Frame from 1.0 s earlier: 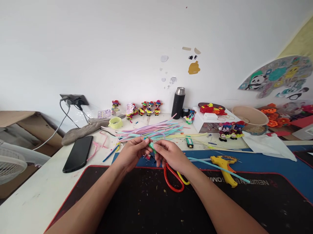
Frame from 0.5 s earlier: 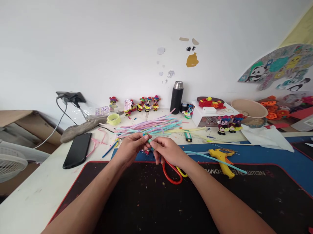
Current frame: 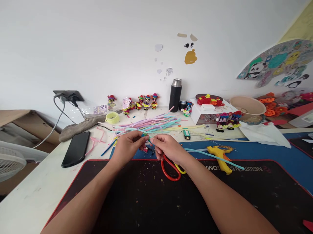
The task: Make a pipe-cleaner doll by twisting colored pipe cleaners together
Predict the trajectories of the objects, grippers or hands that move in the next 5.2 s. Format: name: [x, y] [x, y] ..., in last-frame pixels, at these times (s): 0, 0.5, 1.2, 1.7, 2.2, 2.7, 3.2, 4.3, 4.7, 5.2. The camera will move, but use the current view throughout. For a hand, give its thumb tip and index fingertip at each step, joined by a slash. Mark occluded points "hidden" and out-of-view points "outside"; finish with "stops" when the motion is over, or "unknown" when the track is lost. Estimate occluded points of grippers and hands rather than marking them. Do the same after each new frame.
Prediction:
small teal and green pipe-cleaner doll piece: [149, 140] [150, 137] [150, 142] [149, 142] [149, 139] [150, 138] [143, 136] [151, 140] stops
left hand: [149, 137]/[146, 141] [149, 140]/[152, 142] [152, 138]/[151, 139] [151, 139]/[150, 140] [147, 138]/[147, 137] [151, 137]/[148, 139] [143, 129]/[141, 133] [154, 139]/[150, 140] [148, 135]/[150, 135] [152, 138]/[149, 141]
right hand: [149, 139]/[156, 147] [150, 139]/[156, 146] [150, 142]/[153, 149] [148, 142]/[151, 148] [150, 136]/[153, 145] [150, 136]/[154, 144] [151, 141]/[154, 147] [150, 142]/[150, 145] [151, 137]/[151, 143] [149, 140]/[150, 146]

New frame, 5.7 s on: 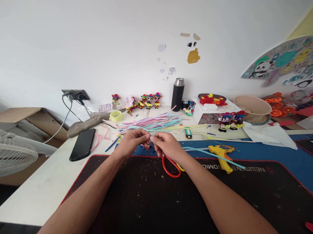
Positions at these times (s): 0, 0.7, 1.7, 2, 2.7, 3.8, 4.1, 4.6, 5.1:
small teal and green pipe-cleaner doll piece: [151, 136] [151, 138] [152, 140] [149, 138] [151, 137] [151, 136] [151, 138] [151, 138] [158, 126]
left hand: [152, 135]/[150, 138] [154, 138]/[150, 143] [153, 141]/[146, 146] [152, 136]/[147, 144] [151, 137]/[151, 141] [148, 137]/[150, 142] [149, 136]/[146, 144] [149, 137]/[149, 141] [156, 138]/[152, 141]
right hand: [150, 137]/[152, 143] [152, 138]/[156, 145] [148, 144]/[151, 142] [149, 139]/[153, 146] [151, 134]/[153, 143] [150, 136]/[153, 146] [150, 140]/[152, 142] [152, 139]/[154, 147] [158, 128]/[159, 132]

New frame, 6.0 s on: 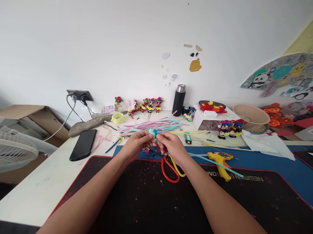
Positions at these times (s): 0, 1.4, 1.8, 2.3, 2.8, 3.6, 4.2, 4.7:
small teal and green pipe-cleaner doll piece: [155, 133] [154, 135] [151, 138] [151, 140] stops
left hand: [155, 135]/[152, 138] [152, 137]/[151, 137] [153, 140]/[153, 138] [152, 141]/[150, 142] [153, 141]/[153, 140] [151, 141]/[150, 144] [149, 142]/[150, 145] [152, 141]/[150, 145]
right hand: [156, 135]/[157, 140] [156, 136]/[154, 140] [153, 140]/[153, 147] [152, 141]/[150, 144] [154, 141]/[153, 146] [154, 143]/[153, 147] [152, 141]/[152, 149] [152, 141]/[152, 144]

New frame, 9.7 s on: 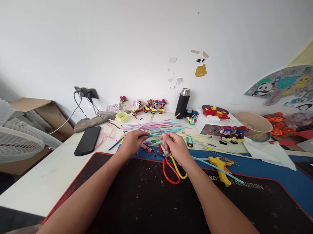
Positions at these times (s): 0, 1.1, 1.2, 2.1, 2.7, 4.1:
scissors with red and yellow handles: [172, 166] [171, 167] [172, 168] [171, 175] stops
bent pink pipe cleaner: [104, 136] [104, 136] [104, 136] [104, 136] [110, 134] [120, 127]
left hand: [148, 137]/[151, 135] [119, 126]/[117, 128] [113, 129]/[108, 132] unknown
right hand: [162, 133]/[161, 139] [158, 138]/[160, 145] [157, 139]/[159, 146] [152, 149]/[153, 154] [150, 151]/[151, 154] [150, 153]/[150, 154]

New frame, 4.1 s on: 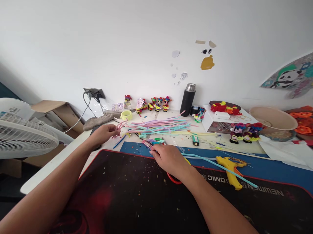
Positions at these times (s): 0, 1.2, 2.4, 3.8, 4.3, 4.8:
scissors with red and yellow handles: [175, 175] [176, 176] [174, 167] stops
bent pink pipe cleaner: [120, 125] [121, 122] [158, 134] [152, 129] [149, 128] [146, 126]
thin blue stick: [120, 141] [119, 134] hidden [155, 131] [154, 133] [149, 129]
left hand: [122, 131]/[117, 135] [123, 129]/[120, 136] [162, 141]/[156, 148] [151, 124]/[153, 127] [153, 125]/[154, 128] [147, 121]/[148, 124]
right hand: [152, 151]/[152, 152] [151, 152]/[151, 155] [159, 135]/[159, 140] [164, 129]/[161, 133] [161, 133]/[160, 139] [161, 133]/[158, 138]

